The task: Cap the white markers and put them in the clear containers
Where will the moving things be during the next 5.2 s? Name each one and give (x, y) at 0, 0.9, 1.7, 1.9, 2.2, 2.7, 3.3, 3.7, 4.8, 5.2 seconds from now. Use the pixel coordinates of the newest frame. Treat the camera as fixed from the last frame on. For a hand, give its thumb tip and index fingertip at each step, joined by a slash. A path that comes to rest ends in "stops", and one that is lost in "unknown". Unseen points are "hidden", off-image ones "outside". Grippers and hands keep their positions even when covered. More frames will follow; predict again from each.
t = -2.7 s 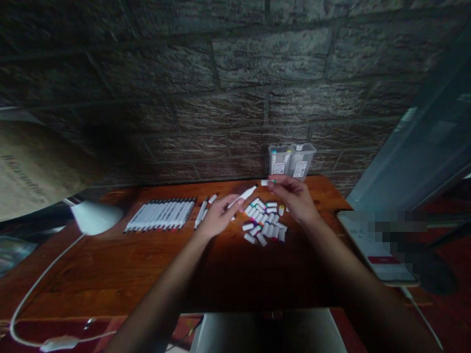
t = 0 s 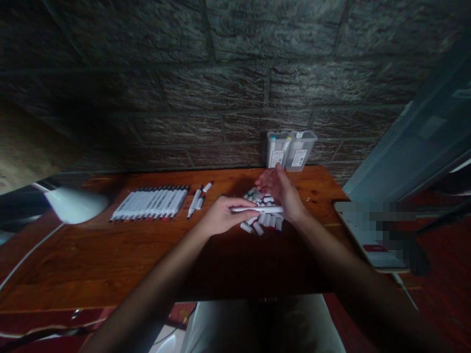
white marker with green ends: (255, 209) (251, 189) (245, 184) (248, 205) (266, 174) (291, 122) (280, 149) hidden hidden hidden
white cap with green end: (277, 209) (264, 177) (267, 187) (268, 227) (264, 195) hidden hidden hidden hidden hidden
white marker with teal tips: (194, 203) (194, 203) (194, 203) (194, 203) (194, 203) (194, 203) (194, 203) (196, 199) (201, 186) (240, 193)
left hand: (258, 216)/(258, 210) (247, 203)/(251, 192) (223, 177)/(228, 179) (229, 180)/(233, 182) (221, 174)/(232, 175) (224, 176)/(231, 185) (225, 177)/(232, 187) (222, 184)/(225, 185) (206, 187)/(204, 188) (241, 195)/(240, 189)
right hand: (281, 163)/(262, 181) (269, 171)/(267, 177) (266, 181)/(267, 184) (241, 205)/(239, 207) (262, 170)/(263, 180) (287, 118)/(288, 121) (280, 137)/(278, 136) (269, 176)/(266, 177) (278, 173)/(276, 184) (276, 174)/(274, 185)

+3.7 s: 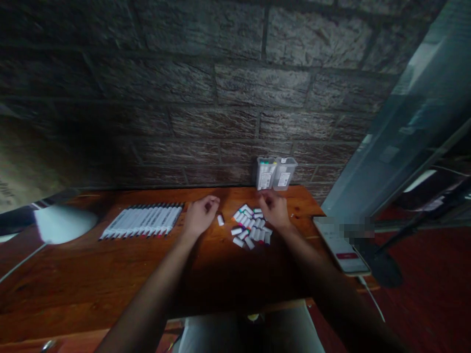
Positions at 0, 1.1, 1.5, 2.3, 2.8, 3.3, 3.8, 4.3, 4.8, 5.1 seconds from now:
white marker with teal tips: (191, 217) (198, 204) (236, 211) (228, 208) (219, 201) (209, 195) (221, 201) stops
white cap with teal end: hidden (246, 210) (246, 210) (246, 210) (246, 210) (245, 209) (244, 208) (240, 215) (238, 217) (237, 219)
left hand: (219, 203)/(220, 204) (203, 205)/(201, 207) (237, 213)/(235, 207) (228, 207)/(231, 200) (219, 199)/(220, 191) (208, 192)/(208, 188) (221, 200)/(221, 193) (222, 201)/(219, 194) (223, 202)/(221, 195) (223, 202)/(223, 195)
right hand: (260, 197)/(257, 197) (267, 194)/(265, 203) (265, 195)/(264, 204) (261, 198)/(261, 208) (264, 201)/(261, 199) (245, 213)/(240, 213) (243, 211)/(238, 209) (241, 217)/(238, 214) (239, 221)/(235, 218) (238, 222)/(234, 217)

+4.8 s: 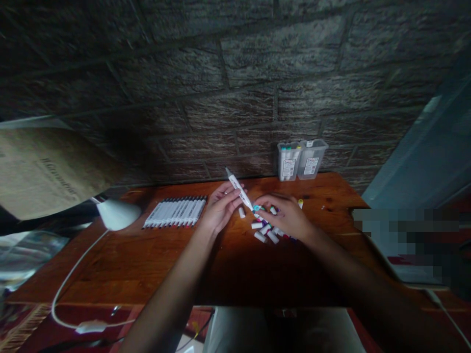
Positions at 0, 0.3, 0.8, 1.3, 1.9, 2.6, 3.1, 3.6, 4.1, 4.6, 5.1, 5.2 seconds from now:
white marker with teal tips: (240, 191) (242, 192) (251, 200) (259, 209) (259, 209) (250, 200) (254, 200) (243, 194) (255, 199) (251, 197) (258, 203) (258, 203)
white cap with teal end: (256, 208) (255, 210) (267, 194) (267, 188) (268, 189) (276, 185) (267, 198) (260, 201) (264, 192) (270, 190) (278, 179) (276, 180)
left hand: (240, 192)/(238, 185) (240, 192)/(240, 185) (254, 209)/(251, 196) (261, 220)/(261, 205) (261, 220)/(261, 206) (254, 207)/(252, 195) (257, 207)/(255, 197) (246, 195)/(243, 186) (256, 206)/(257, 195) (253, 199)/(248, 185) (261, 209)/(261, 200) (261, 208)/(261, 200)
right hand: (258, 211)/(254, 208) (257, 213)/(252, 208) (268, 200)/(267, 192) (270, 196)/(267, 187) (270, 196)/(266, 186) (275, 191)/(274, 183) (264, 207)/(266, 199) (261, 208)/(261, 201) (264, 198)/(267, 196) (268, 195)/(270, 185) (279, 183)/(281, 172) (277, 184)/(280, 174)

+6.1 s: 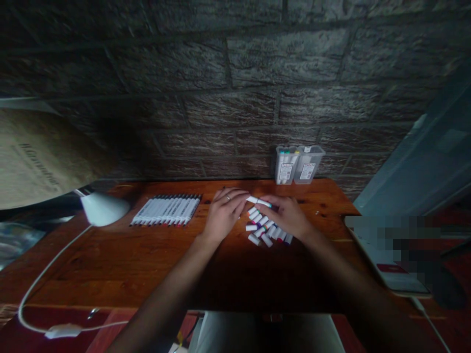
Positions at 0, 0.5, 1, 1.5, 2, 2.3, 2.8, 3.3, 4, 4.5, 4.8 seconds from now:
white marker with teal tips: (249, 199) (258, 183) (254, 201) (273, 187) (276, 189) (275, 188) (258, 206) (257, 209) (253, 209) (255, 206) (255, 214)
white cap with teal end: (265, 203) (277, 196) hidden hidden hidden hidden (257, 228) (251, 229) (241, 230) (246, 227) (264, 237)
white cap with teal end: hidden hidden hidden hidden (218, 216) (222, 218) (226, 184) (231, 188) (239, 189) (236, 188) (233, 187)
left hand: (247, 201)/(253, 197) (246, 193)/(248, 192) (250, 196)/(255, 202) (222, 179)/(227, 183) (225, 202)/(217, 212) (229, 215)/(223, 219) (225, 185)/(225, 183) (227, 187)/(227, 186) (234, 191)/(231, 187) (232, 189)/(231, 186) (229, 185)/(229, 188)
right hand: (258, 206)/(255, 206) (265, 195)/(262, 199) (253, 206)/(247, 207) (276, 182)/(272, 199) (272, 187)/(271, 191) (269, 191)/(271, 187) (257, 209)/(254, 203) (256, 216)/(248, 200) (255, 213)/(250, 200) (257, 207)/(252, 197) (252, 214)/(247, 209)

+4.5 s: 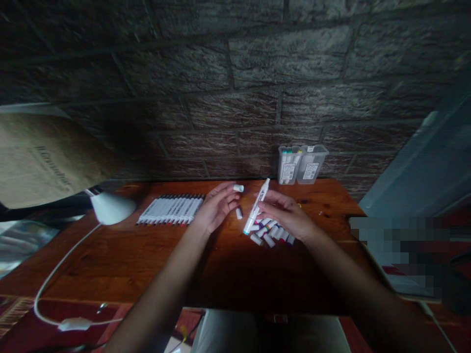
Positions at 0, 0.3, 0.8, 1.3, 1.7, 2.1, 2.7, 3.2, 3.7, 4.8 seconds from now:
white marker with teal tips: (257, 206) (257, 215) (257, 210) (258, 204) (259, 205) (261, 205) (282, 197) (305, 195) (300, 191) (253, 193)
white cap with teal end: (248, 227) (266, 237) hidden hidden hidden hidden hidden (290, 217) (288, 209) (270, 198)
white cap with teal end: (238, 188) (235, 187) (238, 192) (244, 194) (247, 195) (247, 197) (273, 184) (315, 183) (311, 174) (239, 190)
left hand: (234, 189)/(234, 186) (232, 185)/(232, 188) (235, 188)/(234, 188) (249, 199)/(250, 192) (250, 202)/(253, 192) (248, 198)/(251, 195) (239, 190)/(241, 192) (246, 197)/(246, 202) (242, 195)/(244, 196) (238, 188)/(239, 189)
right hand: (259, 208)/(254, 198) (254, 214)/(250, 209) (254, 213)/(248, 211) (256, 207)/(251, 206) (258, 209)/(252, 207) (259, 210)/(255, 211) (275, 190)/(272, 198) (321, 168)/(311, 198) (318, 163)/(304, 189) (268, 195)/(269, 195)

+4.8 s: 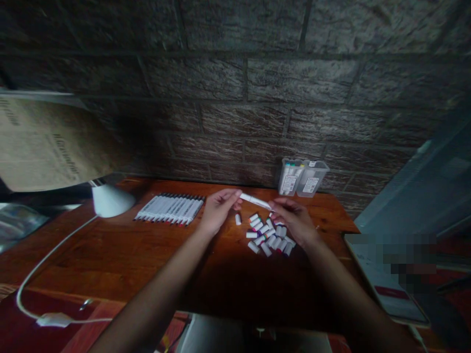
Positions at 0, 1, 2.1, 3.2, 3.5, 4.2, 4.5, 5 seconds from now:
white marker with teal tips: (256, 201) (245, 211) (304, 165) (302, 174) (300, 176) hidden hidden hidden
white cap with teal end: (272, 207) (258, 234) (285, 178) hidden hidden hidden hidden hidden
white cap with teal end: (243, 196) (235, 195) (324, 153) (310, 164) (308, 166) hidden hidden hidden
left hand: (242, 194)/(242, 196) (234, 190)/(235, 195) (234, 188)/(236, 195) (232, 187)/(235, 196) (233, 188)/(236, 195) (218, 200)/(216, 201) (204, 206)/(203, 207) (203, 206)/(202, 207)
right hand: (270, 204)/(271, 204) (252, 229)/(249, 224) (303, 165)/(302, 168) (298, 164)/(296, 164) (297, 168)/(295, 164) (296, 193)/(292, 203) stops

